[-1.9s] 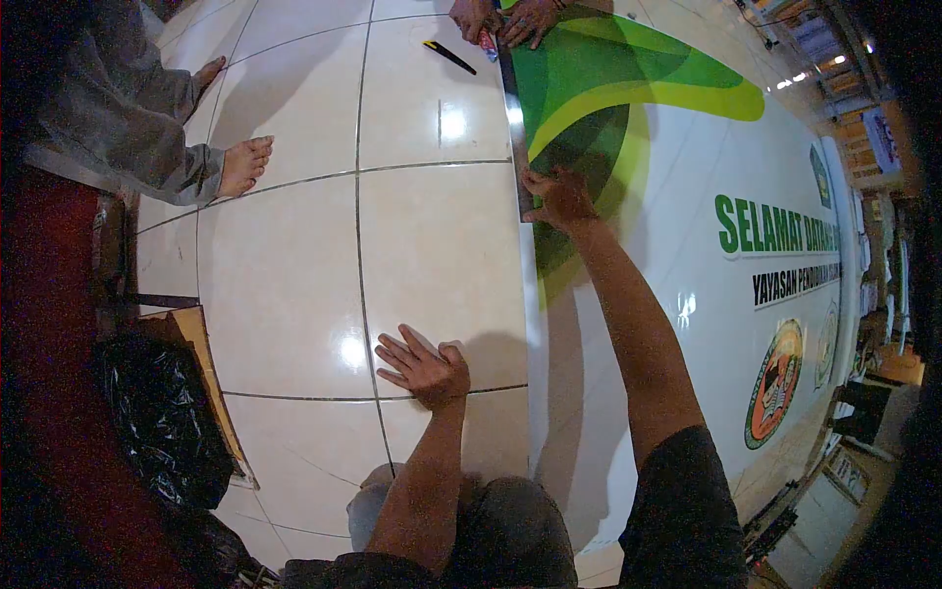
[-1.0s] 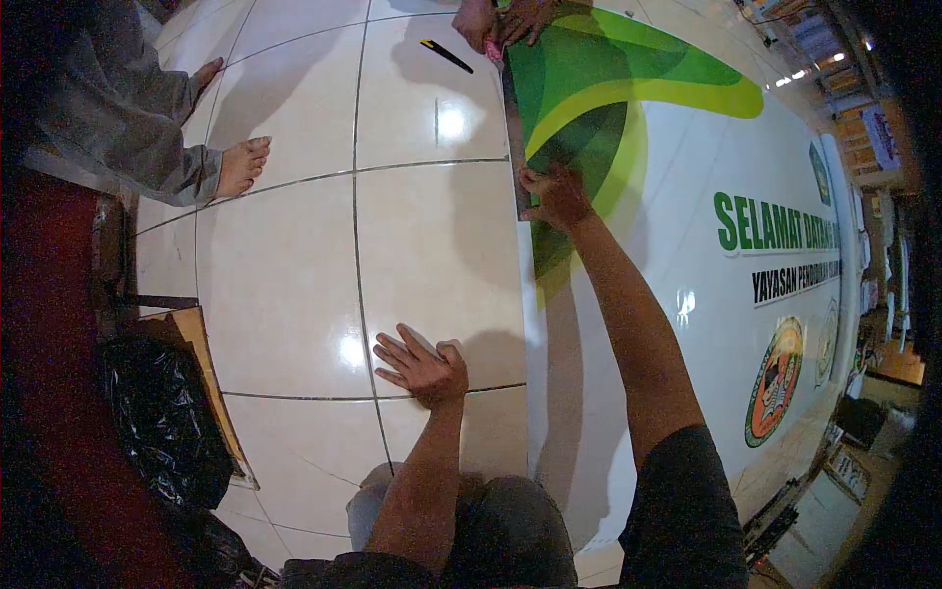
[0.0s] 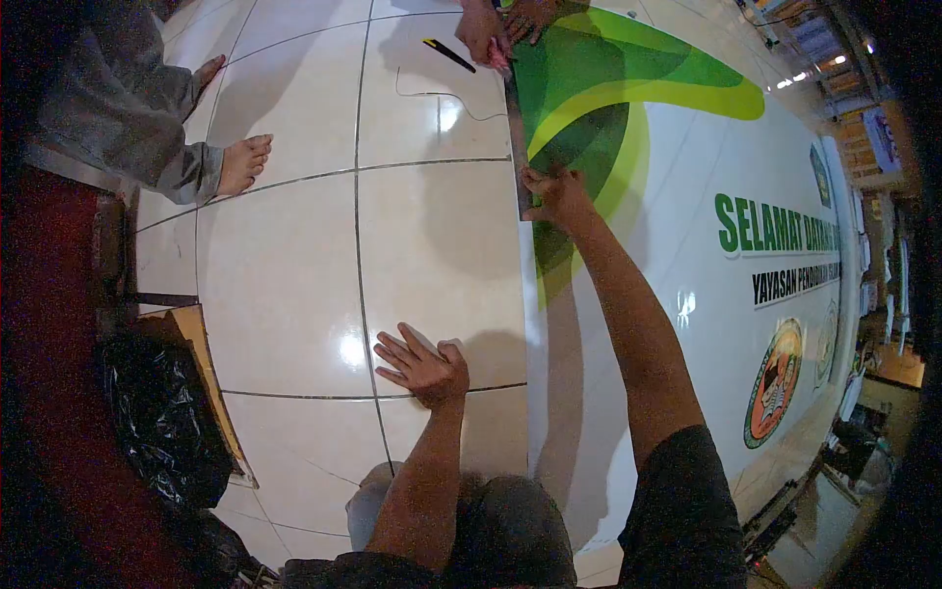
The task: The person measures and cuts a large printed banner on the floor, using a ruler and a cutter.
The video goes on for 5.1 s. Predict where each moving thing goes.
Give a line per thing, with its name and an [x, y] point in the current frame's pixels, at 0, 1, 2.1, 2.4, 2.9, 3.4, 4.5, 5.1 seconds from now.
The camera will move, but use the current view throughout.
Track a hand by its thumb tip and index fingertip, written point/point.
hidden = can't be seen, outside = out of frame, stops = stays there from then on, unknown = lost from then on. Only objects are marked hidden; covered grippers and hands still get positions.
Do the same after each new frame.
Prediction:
long metal ruler: [515, 109] [517, 109] [530, 148] [530, 148] [530, 148] [530, 148] [530, 148] [534, 303]
right hand: [522, 223]/[518, 173] [519, 219]/[522, 178] [470, 421]/[465, 399] [462, 419]/[464, 401] [463, 416]/[463, 400] [461, 413]/[460, 398] [446, 446]/[466, 418] [528, 441]/[534, 431]

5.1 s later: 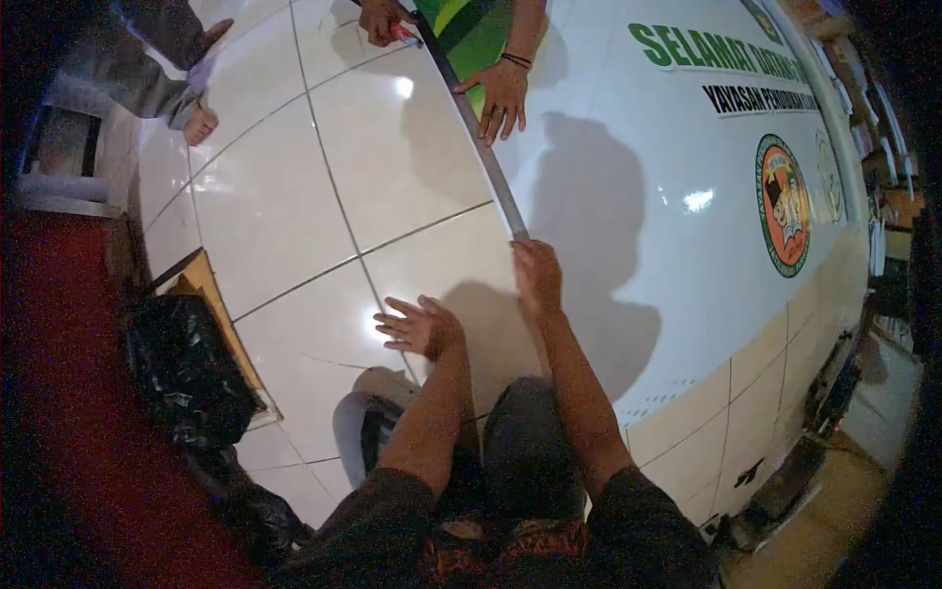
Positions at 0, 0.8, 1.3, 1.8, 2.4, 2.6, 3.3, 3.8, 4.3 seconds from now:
long metal ruler: [471, 125] [489, 152] stops
left hand: [420, 296]/[385, 300] [418, 299]/[384, 300] [419, 299]/[384, 300] [434, 303]/[388, 302] [431, 415]/[413, 384] [430, 416]/[413, 385] [430, 415]/[413, 388] [427, 412]/[412, 388] [424, 405]/[410, 385]
right hand: [514, 255]/[516, 243] [531, 245]/[535, 234] [608, 256]/[601, 249] [753, 429]/[744, 422] [552, 480]/[555, 474] [546, 486]/[547, 479] [542, 475]/[546, 471] [541, 471]/[545, 465] [538, 465]/[540, 460]

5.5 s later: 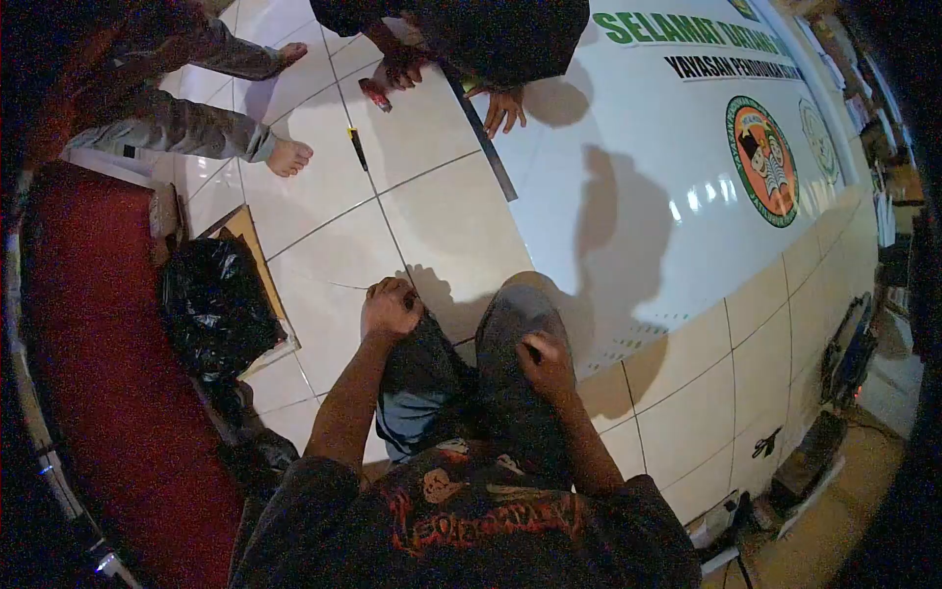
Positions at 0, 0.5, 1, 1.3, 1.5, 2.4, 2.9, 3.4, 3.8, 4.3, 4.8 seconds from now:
long metal ruler: [480, 125] [480, 125] [473, 114] [473, 115] [472, 116] [467, 111] [467, 107] [468, 109] [467, 113] [460, 110] [458, 105]
right hand: [524, 345]/[527, 341] [521, 212]/[521, 203] [520, 193]/[521, 187] [520, 191]/[520, 185] [516, 189]/[516, 184] [513, 191]/[511, 185] [511, 191]/[509, 182] [512, 192]/[508, 181] [511, 193]/[505, 174] [513, 197]/[502, 171] [512, 189]/[505, 173]

